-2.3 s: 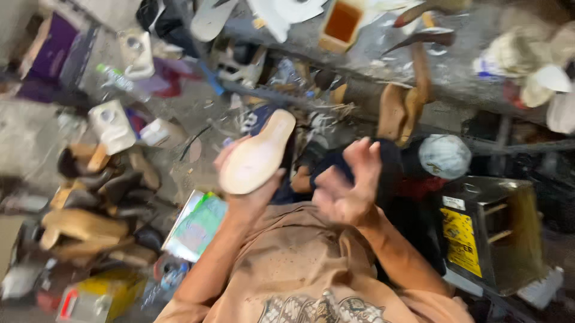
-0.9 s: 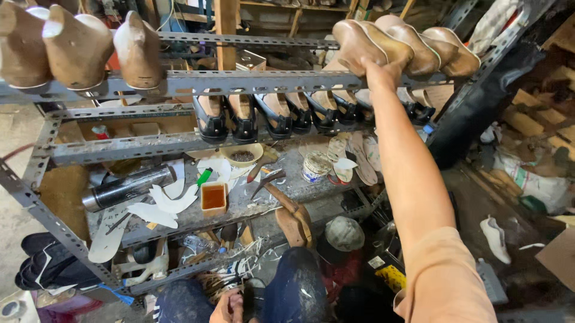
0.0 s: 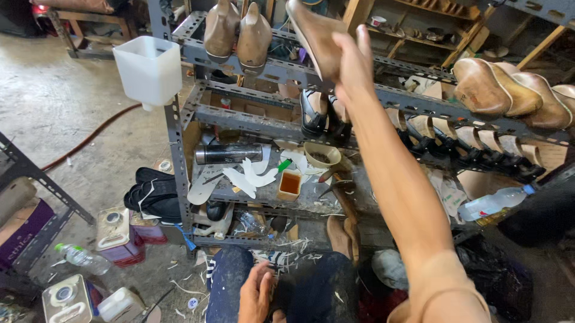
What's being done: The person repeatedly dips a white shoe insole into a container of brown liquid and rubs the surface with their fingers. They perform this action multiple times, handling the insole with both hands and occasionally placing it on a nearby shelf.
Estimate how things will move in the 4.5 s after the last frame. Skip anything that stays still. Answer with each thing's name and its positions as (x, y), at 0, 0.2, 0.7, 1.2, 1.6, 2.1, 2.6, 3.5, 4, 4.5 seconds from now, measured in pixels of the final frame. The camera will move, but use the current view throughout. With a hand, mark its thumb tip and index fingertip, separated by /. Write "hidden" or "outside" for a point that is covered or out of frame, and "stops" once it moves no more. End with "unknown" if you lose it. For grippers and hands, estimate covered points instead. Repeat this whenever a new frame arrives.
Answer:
wooden shoe last with white insole: (320, 40) (318, 135) outside outside outside outside outside outside (267, 306) (265, 298)
left hand: (268, 279)/(269, 266) (254, 273)/(245, 232) (207, 309)/(223, 294) (196, 317)/(216, 304) (212, 311)/(234, 300) (277, 308)/(291, 279) (283, 314)/(296, 286) (263, 289)/(280, 274) (265, 277)/(287, 272) (251, 272)/(274, 270)
right hand: (332, 39)/(362, 27) (362, 151)/(347, 135) (296, 212)/(298, 190) (298, 192)/(302, 176) (328, 207)/(323, 188) (332, 299)/(311, 266) (338, 302)/(315, 272) outside outside/(289, 312) (303, 315)/(280, 305)

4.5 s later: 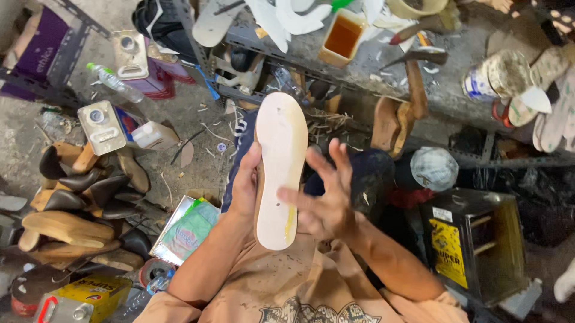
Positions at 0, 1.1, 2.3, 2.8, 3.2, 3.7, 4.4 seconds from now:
wooden shoe last with white insole: (279, 170) (239, 178) (241, 172) (249, 153) (253, 152) (257, 154) (261, 154)
left hand: (257, 151)/(288, 154) (263, 194)/(213, 171) (268, 198)/(215, 168) (271, 177)/(225, 149) (277, 176)/(232, 150) (282, 180)/(234, 153) (286, 178)/(239, 151)
right hand: (305, 221)/(280, 201) (278, 184)/(273, 162) (279, 226)/(256, 205) (331, 76)/(346, 34) (349, 93)/(352, 64) (272, 202)/(266, 168) (266, 223)/(254, 196)

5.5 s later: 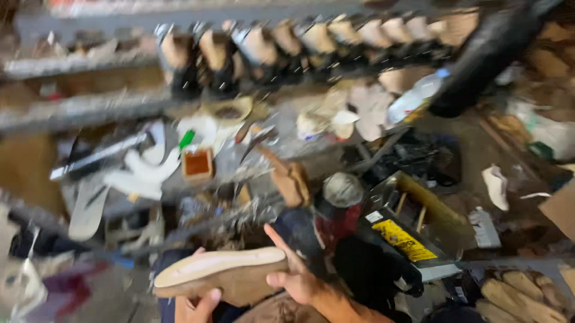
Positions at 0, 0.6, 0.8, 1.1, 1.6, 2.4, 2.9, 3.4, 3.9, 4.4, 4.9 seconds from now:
wooden shoe last with white insole: (223, 275) outside outside outside (234, 5) (234, 5) hidden hidden hidden hidden hidden
left hand: (218, 298)/(198, 257) (239, 265)/(242, 259) (239, 263)/(234, 254) (243, 265)/(241, 256) (246, 268)/(245, 259) outside/(106, 315) outside/(183, 320) outside/(175, 314) outside/(215, 312) outside/(226, 322) outside/(226, 310)
right hand: (270, 281)/(267, 233) outside outside outside outside (167, 257)/(143, 275) (212, 198)/(203, 171) (205, 188)/(196, 160) (233, 287)/(211, 261) outside (256, 307)/(221, 292)

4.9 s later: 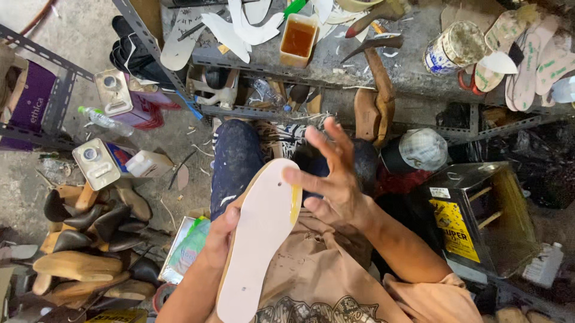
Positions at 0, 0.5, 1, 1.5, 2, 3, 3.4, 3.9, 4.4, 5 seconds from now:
wooden shoe last with white insole: (259, 240) (255, 209) (242, 181) (232, 173) (184, 143) (191, 146) (209, 158) (213, 153) (220, 159) (221, 164)
left hand: (236, 214)/(275, 191) (232, 183)/(273, 189) (226, 153)/(271, 168) (221, 143)/(259, 155) (180, 168)/(182, 141) (242, 200)/(196, 175) (254, 205)/(204, 183) (250, 215)/(205, 184) (262, 209)/(210, 186) (266, 196)/(213, 180)
right hand: (313, 209)/(284, 175) (295, 241)/(275, 216) (292, 241)/(262, 222) (273, 209)/(249, 188) (270, 213)/(257, 183) (310, 92)/(317, 81) (264, 158)/(257, 132) (269, 153)/(258, 135) (259, 195)/(246, 173) (256, 210)/(241, 187)

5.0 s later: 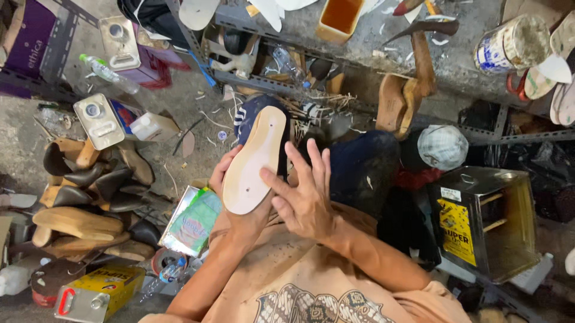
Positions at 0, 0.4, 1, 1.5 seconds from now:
wooden shoe last with white insole: (254, 161) (267, 159) (265, 157) (255, 145)
left hand: (285, 187)/(231, 163) (281, 197)/(246, 165) (291, 187)/(243, 159) (280, 167)/(237, 147)
right hand: (276, 203)/(261, 175) (270, 239)/(258, 210) (272, 225)/(257, 200) (331, 217)/(322, 182)

